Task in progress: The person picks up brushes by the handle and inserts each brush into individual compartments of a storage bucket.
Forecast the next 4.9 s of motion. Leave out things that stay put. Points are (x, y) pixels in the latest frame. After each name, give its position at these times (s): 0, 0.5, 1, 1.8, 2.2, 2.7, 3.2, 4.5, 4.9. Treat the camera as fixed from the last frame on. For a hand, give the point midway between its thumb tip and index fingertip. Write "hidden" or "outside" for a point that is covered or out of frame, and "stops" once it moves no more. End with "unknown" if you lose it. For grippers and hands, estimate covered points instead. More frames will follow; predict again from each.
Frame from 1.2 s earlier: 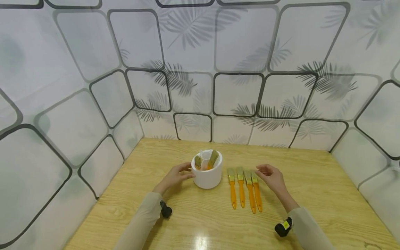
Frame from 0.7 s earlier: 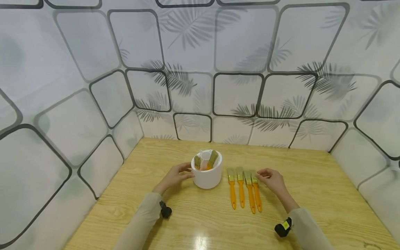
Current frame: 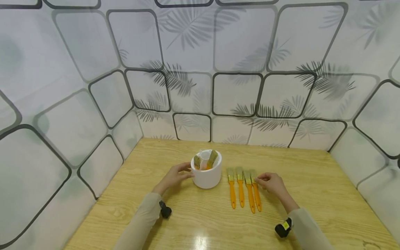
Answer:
orange-handled paintbrush: (256, 190) (256, 190) (256, 190) (256, 190) (257, 190) (258, 188) (258, 180) (254, 174) (253, 172)
right hand: (256, 179) (255, 185) (256, 188) (256, 190) (256, 190) (259, 188) (257, 175) (253, 170) (252, 169)

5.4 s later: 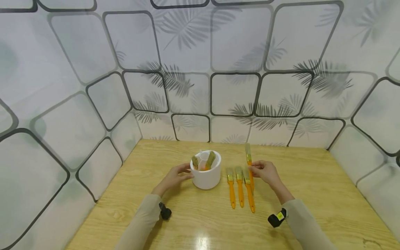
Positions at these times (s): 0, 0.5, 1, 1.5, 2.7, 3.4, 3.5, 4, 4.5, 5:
orange-handled paintbrush: (250, 169) (248, 166) (247, 164) (245, 162) (239, 157) (236, 155) (236, 155) (234, 153) (233, 152) (233, 148)
right hand: (249, 166) (247, 164) (246, 163) (245, 161) (239, 156) (236, 155) (235, 155) (234, 154) (232, 152) (232, 150)

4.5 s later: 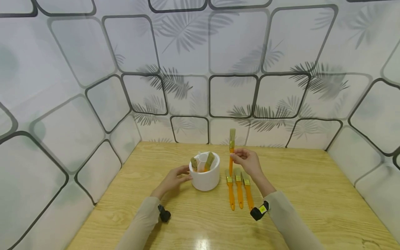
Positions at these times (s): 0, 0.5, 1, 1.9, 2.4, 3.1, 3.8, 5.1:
orange-handled paintbrush: (232, 153) (231, 150) (231, 149) (228, 146) (227, 145) (225, 145) (224, 144) (219, 147)
right hand: (231, 153) (231, 151) (230, 150) (228, 148) (227, 145) (225, 146) (223, 146) (218, 150)

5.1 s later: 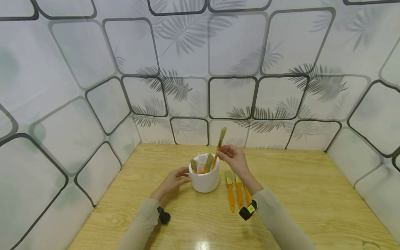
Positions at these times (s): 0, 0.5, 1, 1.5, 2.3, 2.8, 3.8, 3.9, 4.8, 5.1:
orange-handled paintbrush: (218, 149) (217, 151) (214, 154) (214, 155) (214, 156) (206, 169) stops
right hand: (218, 151) (217, 154) (216, 156) (216, 158) (216, 158) (219, 158) (225, 160) (225, 160) (228, 162) (228, 163)

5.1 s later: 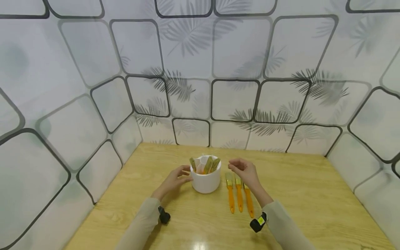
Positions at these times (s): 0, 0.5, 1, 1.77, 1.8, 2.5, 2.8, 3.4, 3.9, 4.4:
right hand: (229, 164) (231, 164) (232, 164) (232, 166) (232, 166) (233, 165) (234, 165) (237, 165) (239, 167) (239, 168)

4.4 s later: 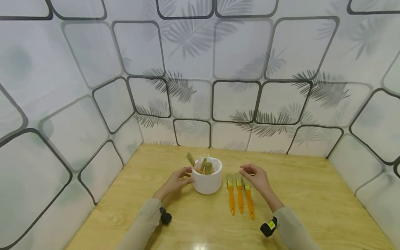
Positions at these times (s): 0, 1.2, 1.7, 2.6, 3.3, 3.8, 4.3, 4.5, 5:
right hand: (240, 169) (243, 174) (244, 177) (244, 181) (246, 185) (247, 188) (249, 191) stops

